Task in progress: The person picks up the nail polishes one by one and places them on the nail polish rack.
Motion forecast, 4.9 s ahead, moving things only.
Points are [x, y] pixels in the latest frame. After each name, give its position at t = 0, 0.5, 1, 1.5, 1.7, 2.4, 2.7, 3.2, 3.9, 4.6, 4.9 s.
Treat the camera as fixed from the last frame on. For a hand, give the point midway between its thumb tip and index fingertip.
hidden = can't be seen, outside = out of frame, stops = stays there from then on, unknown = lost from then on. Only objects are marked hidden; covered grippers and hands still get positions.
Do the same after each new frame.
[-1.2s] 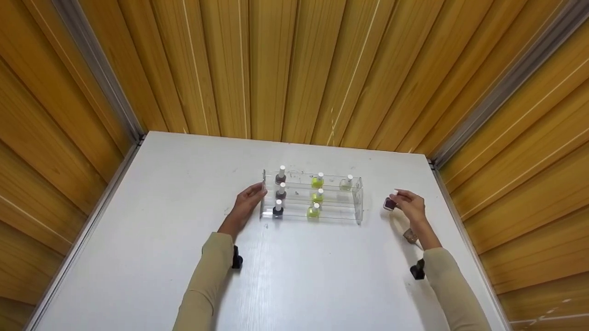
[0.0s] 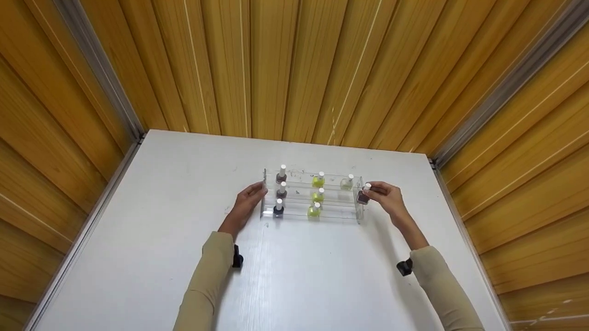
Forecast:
dark purple nail polish bottle: [364, 195] [358, 197] [356, 197] [352, 196] [352, 195] [349, 195] stops
right hand: [372, 191] [366, 194] [365, 194] [361, 193] [360, 192] [356, 193] [354, 195] [353, 196] [402, 215] [424, 246] [424, 240]

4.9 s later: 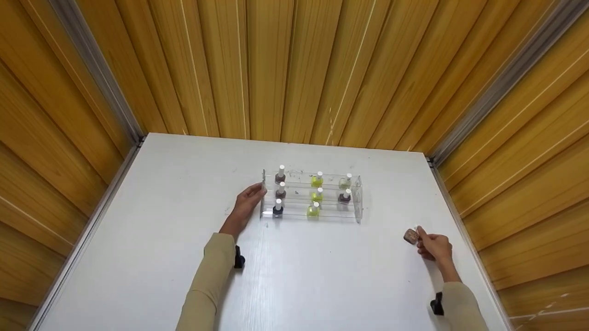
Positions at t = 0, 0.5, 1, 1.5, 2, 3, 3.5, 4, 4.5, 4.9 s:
brown glitter nail polish bottle: [412, 237] [408, 235] [410, 234] [412, 235] [408, 233] [385, 214] [372, 206] [363, 206] [356, 208] [352, 210]
right hand: [423, 237] [418, 233] [422, 233] [425, 230] [419, 225] [392, 210] [379, 202] [370, 202] [363, 205] [360, 207]

